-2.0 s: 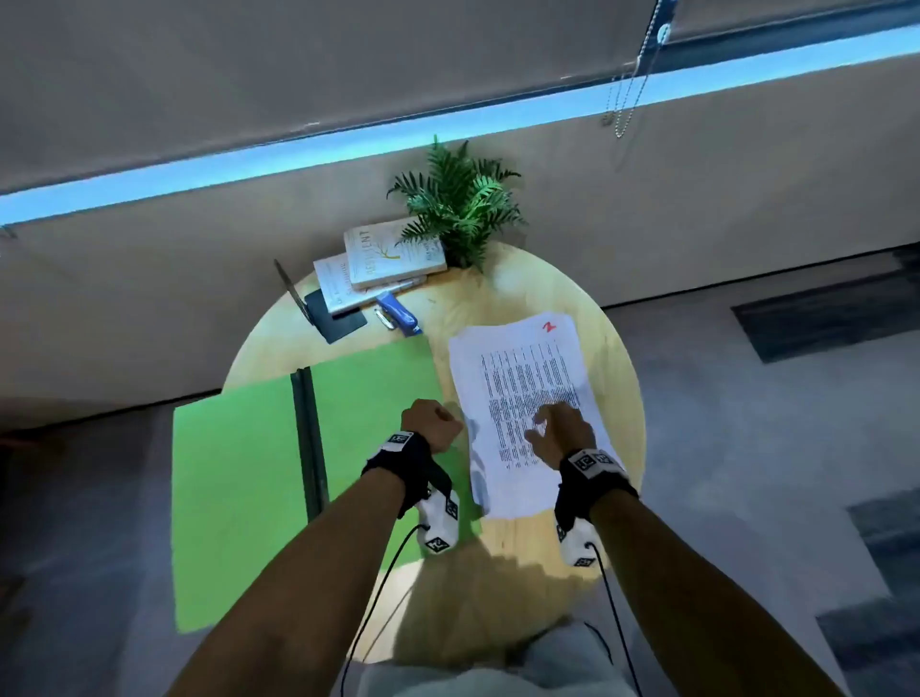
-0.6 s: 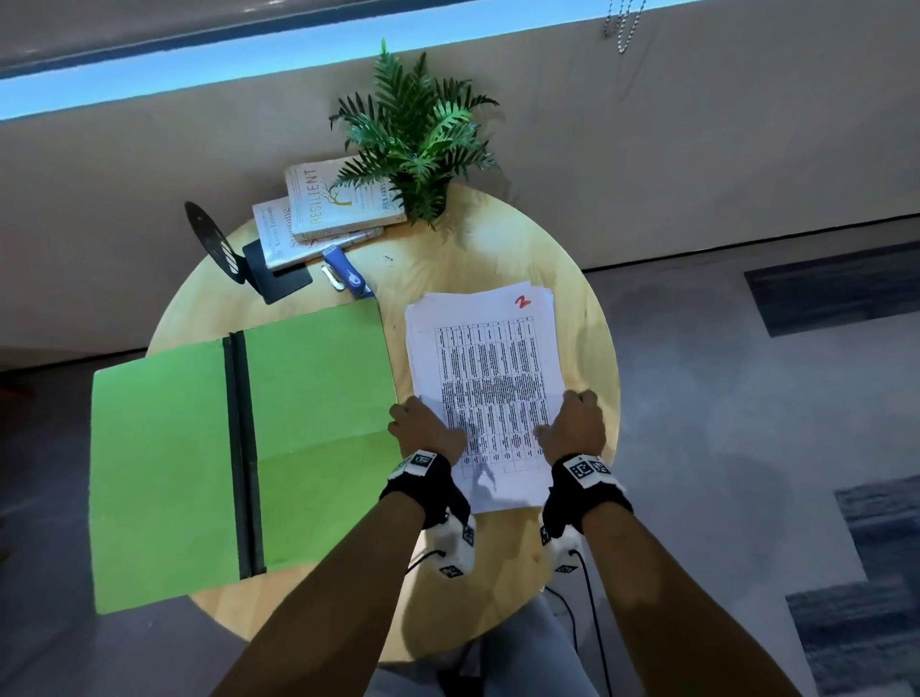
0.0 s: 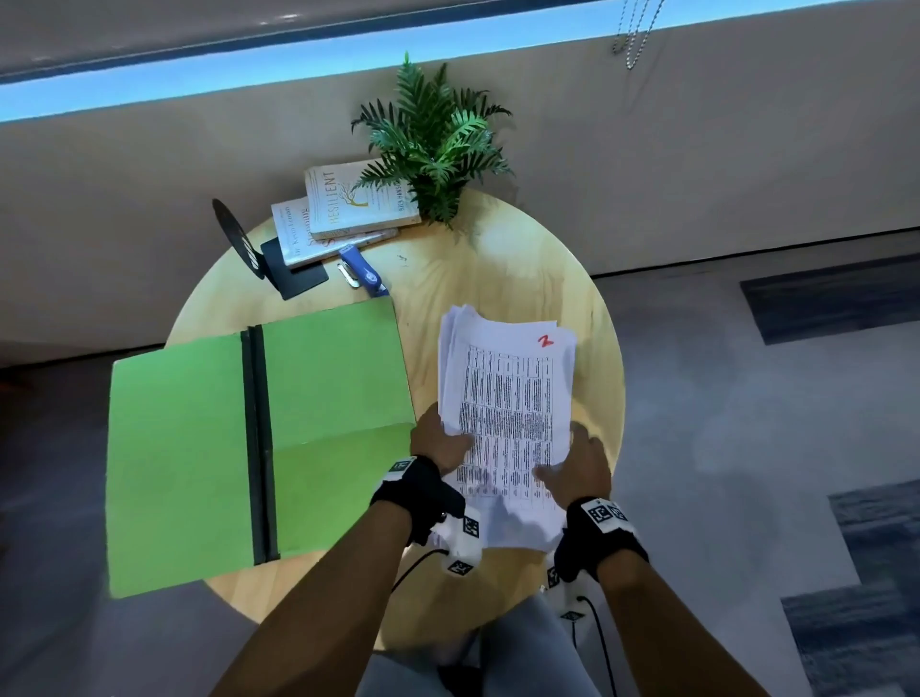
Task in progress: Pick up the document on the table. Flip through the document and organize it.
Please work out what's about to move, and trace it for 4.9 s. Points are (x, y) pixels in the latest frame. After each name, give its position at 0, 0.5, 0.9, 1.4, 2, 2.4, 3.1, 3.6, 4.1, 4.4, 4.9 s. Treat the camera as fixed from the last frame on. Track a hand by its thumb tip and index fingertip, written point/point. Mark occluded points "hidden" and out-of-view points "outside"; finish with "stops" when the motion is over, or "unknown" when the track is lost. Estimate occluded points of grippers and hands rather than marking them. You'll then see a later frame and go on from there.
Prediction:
stack of printed papers: (505, 428) (385, 513) (387, 531) (390, 535) (397, 590) (403, 569) (403, 571) (401, 583) (404, 576) (401, 581) (398, 586)
printed sheet marked 2: (505, 428) (384, 509) (384, 527) (389, 531) (396, 580) (402, 561) (403, 566) (401, 575) (403, 568) (401, 574) (397, 580)
left hand: (472, 436)/(455, 416) (354, 531)/(336, 491) (346, 558)/(336, 529) (349, 559)/(325, 543) (371, 531)/(356, 511) (403, 512)/(397, 449) (404, 516)/(396, 461) (402, 522)/(390, 495) (403, 519)/(392, 481) (384, 503)/(385, 515) (374, 506)/(387, 518)
right hand: (536, 469)/(569, 432) (454, 460)/(468, 435) (416, 462)/(414, 421) (407, 481)/(423, 460) (422, 518)/(426, 456) (437, 492)/(432, 436) (426, 477)/(434, 458) (438, 493)/(427, 492) (437, 470)/(436, 442) (436, 463)/(446, 464) (431, 491)/(432, 481)

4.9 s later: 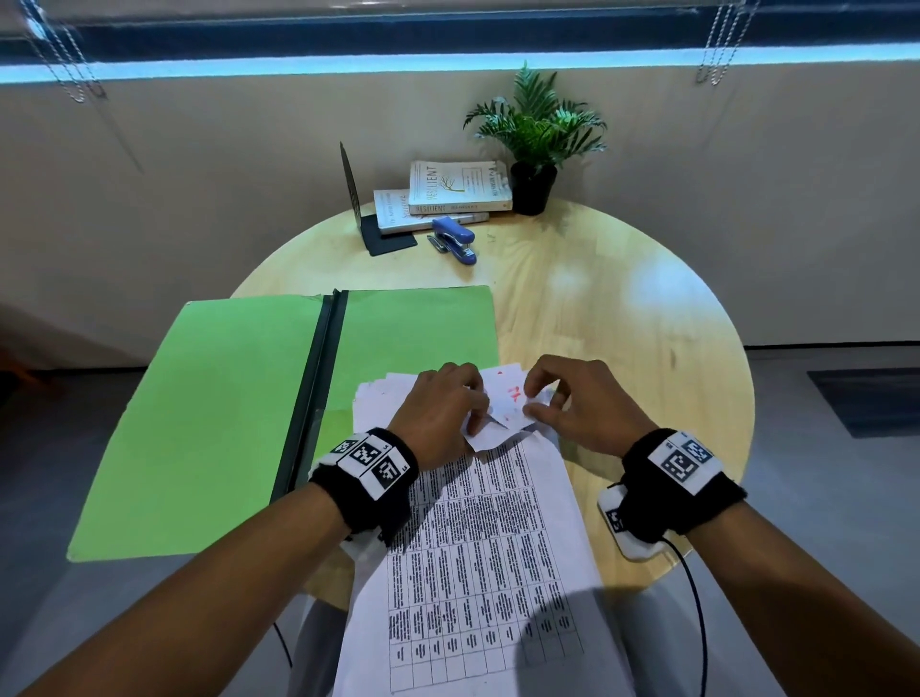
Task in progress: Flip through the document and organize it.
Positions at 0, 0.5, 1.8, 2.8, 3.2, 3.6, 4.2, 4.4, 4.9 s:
left hand: (451, 431)/(470, 434) (489, 449)/(487, 390) (486, 451)/(483, 388) (485, 451)/(485, 374) (483, 454)/(477, 382) (481, 451)/(473, 381) (482, 452)/(465, 402) (480, 456)/(465, 409) (481, 456)/(468, 397)
right hand: (528, 410)/(531, 394) (523, 413)/(529, 376) (549, 411)/(518, 400) (528, 411)/(524, 365) (522, 424)/(518, 365) (500, 416)/(506, 366) (526, 393)/(516, 359) (519, 392)/(515, 383) (532, 385)/(527, 372)

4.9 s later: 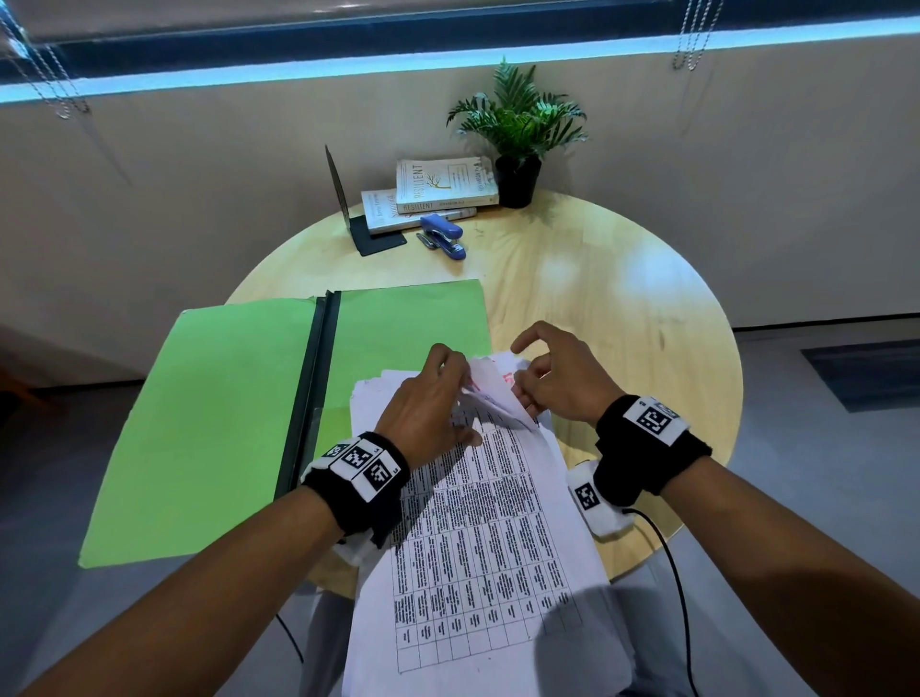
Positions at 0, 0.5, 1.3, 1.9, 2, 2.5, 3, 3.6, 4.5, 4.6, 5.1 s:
left hand: (477, 444)/(462, 387) (479, 441)/(463, 379) (479, 442)/(468, 366) (466, 438)/(460, 399) (463, 435)/(460, 400) (462, 425)/(457, 412) (475, 431)/(458, 386) (450, 419)/(451, 417) (467, 424)/(461, 412) (464, 424)/(463, 414) (467, 432)/(473, 405)
right hand: (524, 372)/(518, 360) (498, 386)/(509, 373) (518, 389)/(498, 386) (510, 425)/(497, 367) (512, 424)/(492, 374) (514, 420)/(515, 351) (538, 405)/(502, 404) (508, 431)/(506, 343) (518, 405)/(512, 343) (517, 396)/(513, 343) (509, 406)/(497, 371)

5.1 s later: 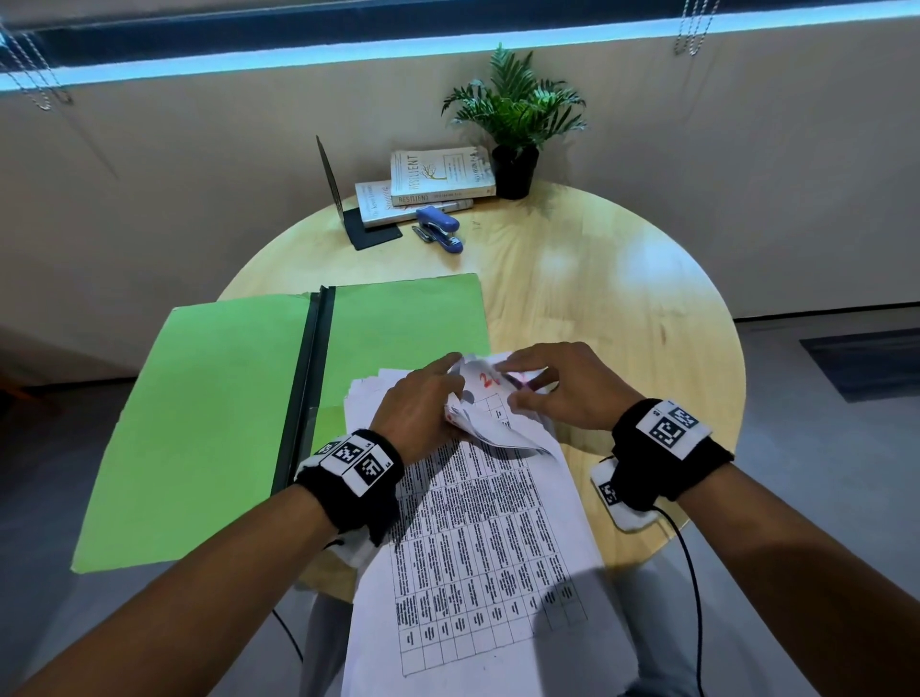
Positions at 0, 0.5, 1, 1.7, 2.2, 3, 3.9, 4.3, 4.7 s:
stack of printed papers: (477, 517) (478, 518) (470, 505) (479, 486) (481, 488) (485, 489) (470, 512) (450, 521) (482, 506)
printed sheet marked H.R. 1: hidden hidden (495, 358) (603, 354) (605, 344) (629, 332) stops
printed sheet marked 2: (477, 507) (478, 508) (469, 498) (483, 479) (485, 483) (485, 485) (497, 485) (524, 472) (598, 406)
left hand: (466, 431)/(472, 403) (472, 436)/(459, 392) (443, 383)/(451, 375) (438, 382)/(459, 366) (437, 384)/(459, 369) (442, 385)/(445, 369) (464, 365)/(434, 371) (461, 402)/(440, 375) (476, 405)/(445, 373)
right hand: (509, 404)/(496, 368) (501, 382)/(513, 401) (535, 426)/(507, 417) (653, 327)/(640, 308) (664, 379)/(654, 330) (509, 378)/(516, 371) (501, 376)/(514, 359) (529, 353)/(546, 353) (662, 350)/(665, 352)

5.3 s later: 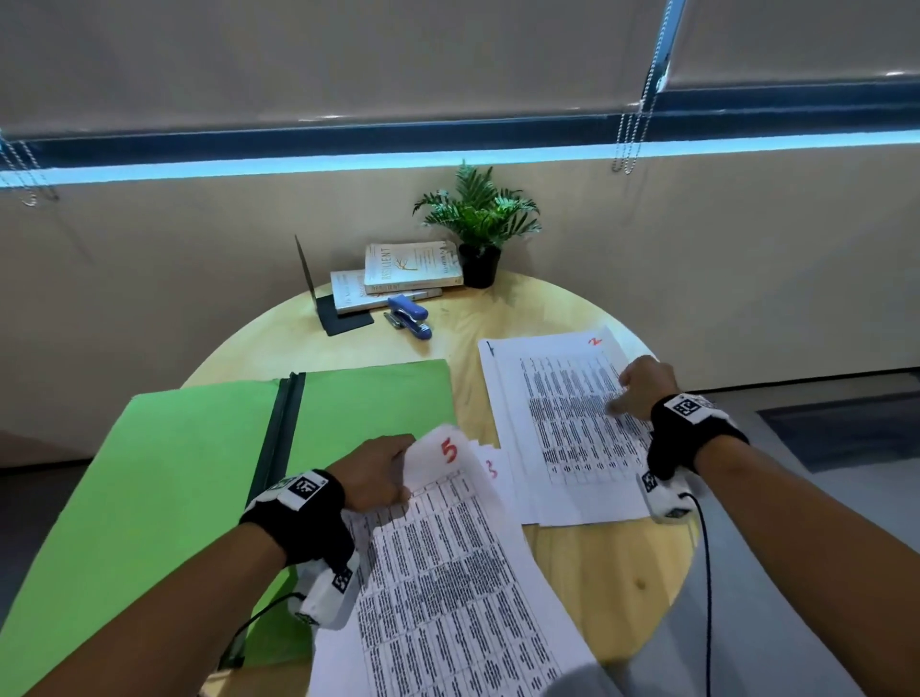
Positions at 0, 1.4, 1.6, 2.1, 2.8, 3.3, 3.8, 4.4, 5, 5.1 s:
stack of printed papers: (438, 589) (450, 605) (451, 606) (448, 604) (450, 602) (449, 606) (446, 609) (454, 600) (428, 600) (429, 608)
printed sheet marked 2: (578, 421) (586, 483) stops
printed sheet marked 6: hidden (448, 468) (447, 468) hidden hidden hidden (467, 466) (505, 443) (546, 452) (550, 531)
left hand: (403, 494)/(418, 466) (404, 499)/(416, 487) (408, 500)/(415, 485) (408, 499)/(415, 444) (406, 497)/(409, 448) (396, 490)/(404, 477) (389, 486)/(387, 463) (391, 480)/(393, 462) (391, 453)/(399, 443) (394, 436)/(394, 462)
right hand: (609, 412)/(627, 401) (499, 505)/(502, 441) (499, 508)/(500, 438) (479, 457)/(500, 493) (489, 463)/(507, 496) (483, 466)/(488, 484) (484, 467)/(489, 472) (555, 371)/(553, 381) (600, 311)/(598, 326) (541, 399)/(539, 403)

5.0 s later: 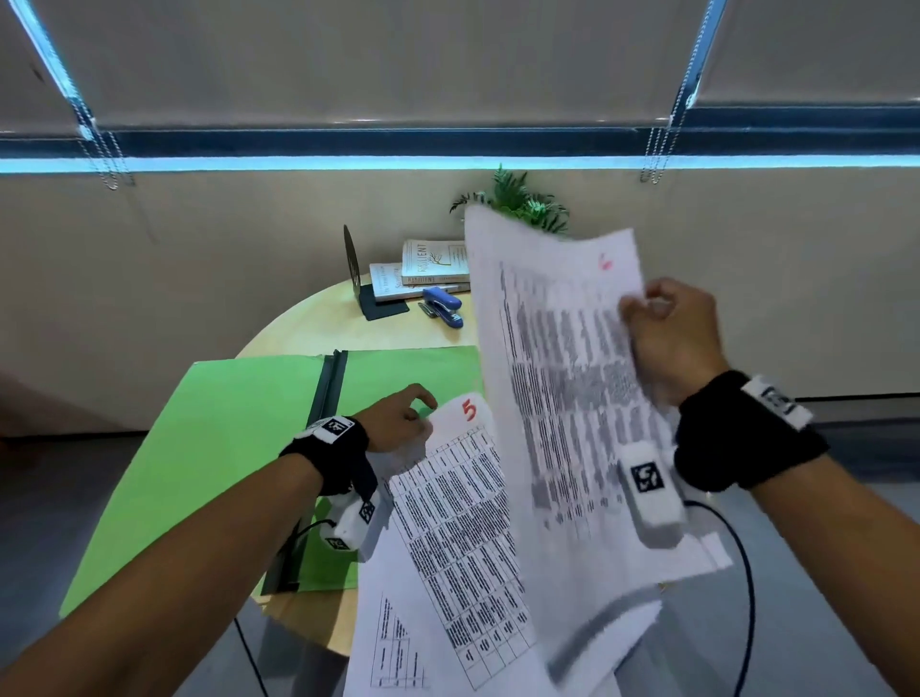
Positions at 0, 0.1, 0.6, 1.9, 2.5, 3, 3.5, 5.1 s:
stack of printed papers: (457, 553) (460, 557) (463, 581) (455, 572) stops
printed sheet marked 6: (575, 417) (574, 491) (491, 550) (451, 564) stops
left hand: (428, 421)/(436, 414) (433, 405)/(432, 428) (433, 476)/(429, 460) (418, 455)/(433, 460) (435, 445)/(440, 441) (433, 451)/(437, 448) (435, 447)/(440, 442) (416, 456)/(427, 448)
right hand: (628, 295)/(627, 307) (569, 375)/(568, 378) (500, 454)/(507, 443) (503, 490)/(523, 457) (502, 501)/(532, 445) (502, 490)/(529, 429) (509, 482)/(536, 441) (519, 494)/(509, 415)

